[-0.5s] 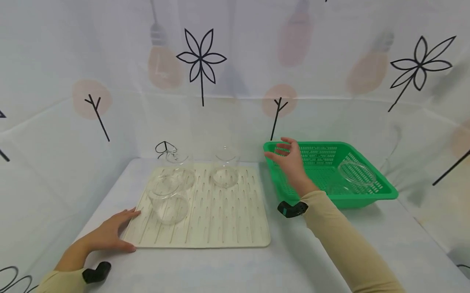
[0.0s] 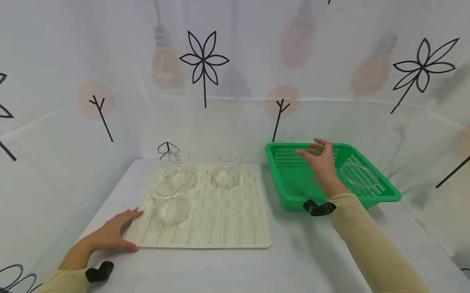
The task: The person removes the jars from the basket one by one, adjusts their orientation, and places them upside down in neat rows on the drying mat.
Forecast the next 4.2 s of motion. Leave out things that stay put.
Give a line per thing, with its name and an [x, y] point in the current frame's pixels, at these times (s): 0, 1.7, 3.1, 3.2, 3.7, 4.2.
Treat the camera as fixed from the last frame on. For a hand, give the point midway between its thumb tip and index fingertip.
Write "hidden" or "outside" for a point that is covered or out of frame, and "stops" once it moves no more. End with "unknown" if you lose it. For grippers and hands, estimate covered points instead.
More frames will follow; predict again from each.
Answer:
clear plastic jar: [353, 181] [331, 175] [295, 166] [293, 166] [289, 165] [291, 162]
right hand: [314, 143] [352, 158] [312, 163] [310, 163] [302, 157] [301, 151]

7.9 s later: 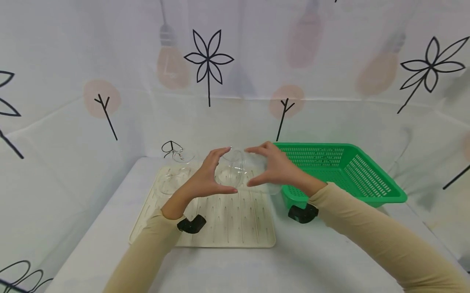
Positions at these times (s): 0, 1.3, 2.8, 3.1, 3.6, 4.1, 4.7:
clear plastic jar: [255, 171] [245, 168] [243, 163] [242, 161] [244, 163] [241, 173] hidden
left hand: [240, 170] [230, 169] [237, 179] [232, 176] [209, 172] [179, 178] unknown
right hand: [253, 168] [269, 157] [263, 159] [263, 157] [262, 159] [257, 170] unknown

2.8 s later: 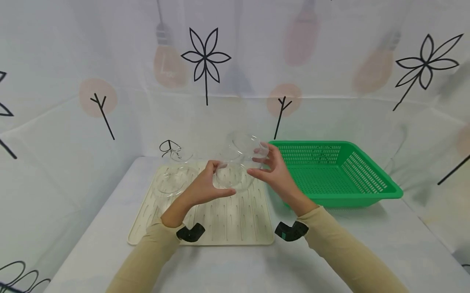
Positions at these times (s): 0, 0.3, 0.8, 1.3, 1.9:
clear plastic jar: [241, 161] [240, 159] [243, 161] [240, 172] hidden
left hand: [235, 178] [231, 175] [207, 171] [177, 177] unknown
right hand: [261, 157] [261, 155] [260, 157] [255, 168] unknown

